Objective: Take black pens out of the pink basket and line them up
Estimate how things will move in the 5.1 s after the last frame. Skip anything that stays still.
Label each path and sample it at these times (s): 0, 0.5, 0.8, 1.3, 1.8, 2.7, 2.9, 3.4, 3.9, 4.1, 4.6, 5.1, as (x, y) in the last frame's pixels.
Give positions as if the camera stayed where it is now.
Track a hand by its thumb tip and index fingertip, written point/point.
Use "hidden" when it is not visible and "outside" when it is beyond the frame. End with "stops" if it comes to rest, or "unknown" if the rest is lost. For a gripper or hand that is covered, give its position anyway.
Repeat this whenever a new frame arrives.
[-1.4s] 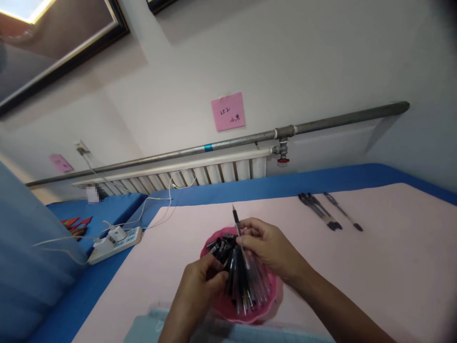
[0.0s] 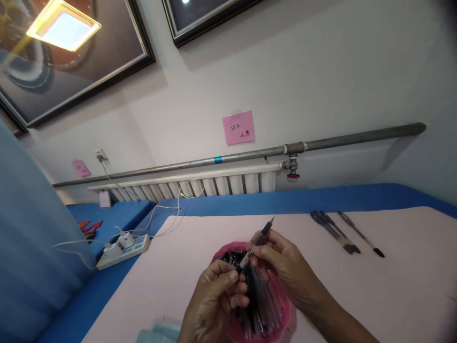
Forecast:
black gel pen: (256, 245) (254, 242) (252, 241) (252, 242) (251, 242) (260, 236) (257, 235) (256, 234) (256, 237) (255, 237) (256, 236) (258, 234)
left hand: (240, 271)/(234, 271) (240, 268)/(232, 269) (238, 267)/(231, 269) (238, 266)/(231, 268) (237, 265)/(230, 267) (212, 270)/(218, 269) (213, 271)/(219, 268) (209, 274)/(217, 271) (214, 287)/(220, 289) (216, 276)/(221, 280) (229, 302)/(241, 305) (219, 271)/(227, 266)
right hand: (251, 243)/(253, 243) (247, 244)/(248, 249) (245, 247)/(246, 254) (244, 250)/(246, 258) (244, 253)/(244, 259) (257, 244)/(260, 254) (255, 247)/(259, 255) (255, 248)/(257, 256) (254, 249)/(256, 256) (253, 248)/(256, 256) (255, 248)/(257, 254) (257, 246)/(259, 253)

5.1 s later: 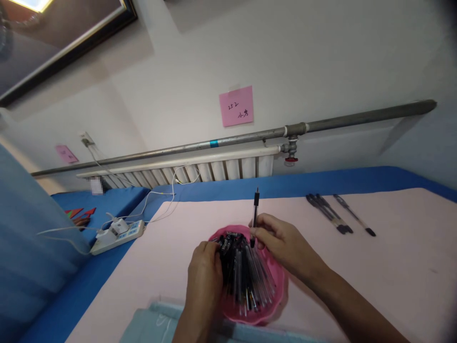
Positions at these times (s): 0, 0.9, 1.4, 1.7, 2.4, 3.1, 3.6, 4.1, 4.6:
black gel pen: (255, 217) (260, 213) (258, 215) (237, 234) (228, 240) (220, 252) stops
left hand: (214, 253)/(223, 248) (229, 238)/(230, 237) (224, 232)/(223, 231) (218, 236)/(215, 230) (234, 252)/(234, 248) (202, 231)/(201, 228) (208, 233)/(207, 233) (206, 233)/(207, 231) (204, 230)/(207, 231)
right hand: (253, 229)/(255, 235) (259, 225)/(262, 232) (258, 226)/(262, 234) (243, 252)/(246, 256) (239, 254)/(235, 262) (237, 268)/(240, 276) (237, 265)/(234, 272) (231, 263)/(233, 277) (230, 262)/(230, 275)

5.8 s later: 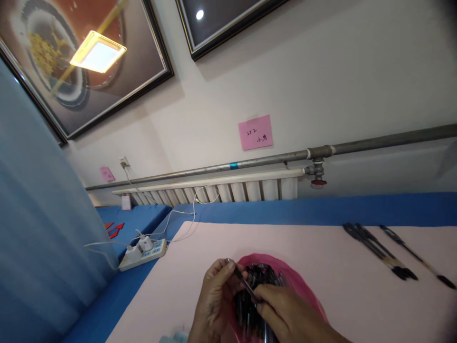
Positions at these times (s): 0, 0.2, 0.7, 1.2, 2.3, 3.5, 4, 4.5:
black gel pen: (246, 285) (246, 284) (252, 274) (260, 266) (241, 285) (428, 258) (412, 256) (409, 255)
black gel pen: (417, 256) (417, 256) (417, 256) (417, 256) (417, 256) (417, 256) (402, 252) (394, 254)
left hand: (235, 261)/(234, 265) (234, 260)/(234, 262) (233, 261)/(234, 264) (241, 301)/(242, 300) (223, 260)/(219, 256) unknown
right hand: (260, 302)/(258, 317) (259, 299)/(256, 315) (264, 290)/(268, 307) (271, 280)/(270, 294) (264, 311)/(269, 328) (448, 267)/(437, 270) (435, 272)/(426, 274) (432, 255)/(414, 254)

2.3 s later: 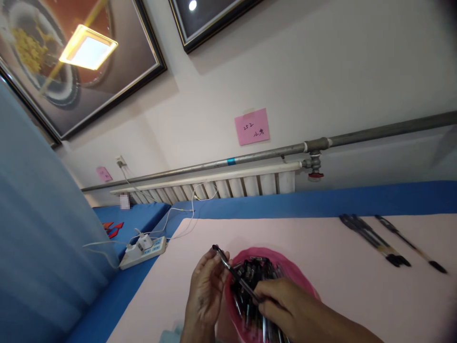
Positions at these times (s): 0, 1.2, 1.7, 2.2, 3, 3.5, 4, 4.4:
black gel pen: (239, 278) (419, 245) (403, 244) (400, 242) (394, 247) stops
black gel pen: (411, 244) (411, 244) (395, 241) (387, 242) stops
right hand: (262, 302)/(267, 318) (438, 253)/(428, 256) (426, 258)/(417, 260) (424, 242)/(406, 241) (290, 255)/(280, 253) (291, 293)/(278, 289) (283, 285)/(271, 284) (270, 297)/(260, 303)

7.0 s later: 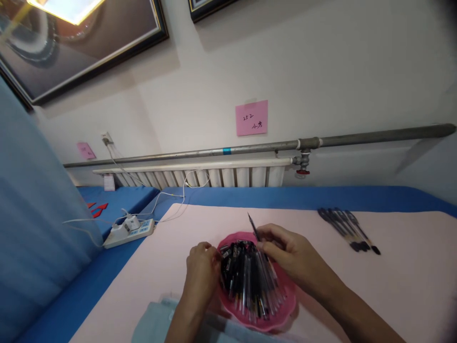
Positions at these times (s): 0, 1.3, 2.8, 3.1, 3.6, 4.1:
uncapped black gel pen: (260, 242) (236, 263) (240, 265) (242, 262) (253, 247) (268, 236)
left hand: (215, 259)/(222, 257) (221, 241)/(217, 242) (226, 240)/(228, 245) (234, 243)/(233, 255) (234, 244)/(236, 245) (224, 262)/(227, 264)
right hand: (260, 241)/(253, 241) (251, 274)/(244, 277) (240, 267)/(238, 254) (243, 265)/(248, 257) (252, 242)/(252, 236) (265, 231)/(264, 228)

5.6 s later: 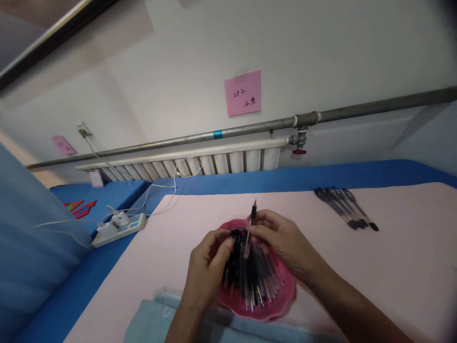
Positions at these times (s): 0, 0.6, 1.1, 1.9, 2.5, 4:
uncapped black gel pen: (251, 230) (205, 225) (202, 225) (205, 227) (203, 228) (215, 235)
left hand: (231, 241)/(235, 236) (209, 229)/(211, 235) (206, 227)/(209, 235) (210, 230)/(212, 237) (209, 232)/(208, 229) (232, 238)/(227, 236)
right hand: (248, 226)/(248, 223) (240, 278)/(233, 280) (252, 274)/(251, 285) (239, 291)/(243, 295) (238, 267)/(228, 269) (242, 243)/(235, 245)

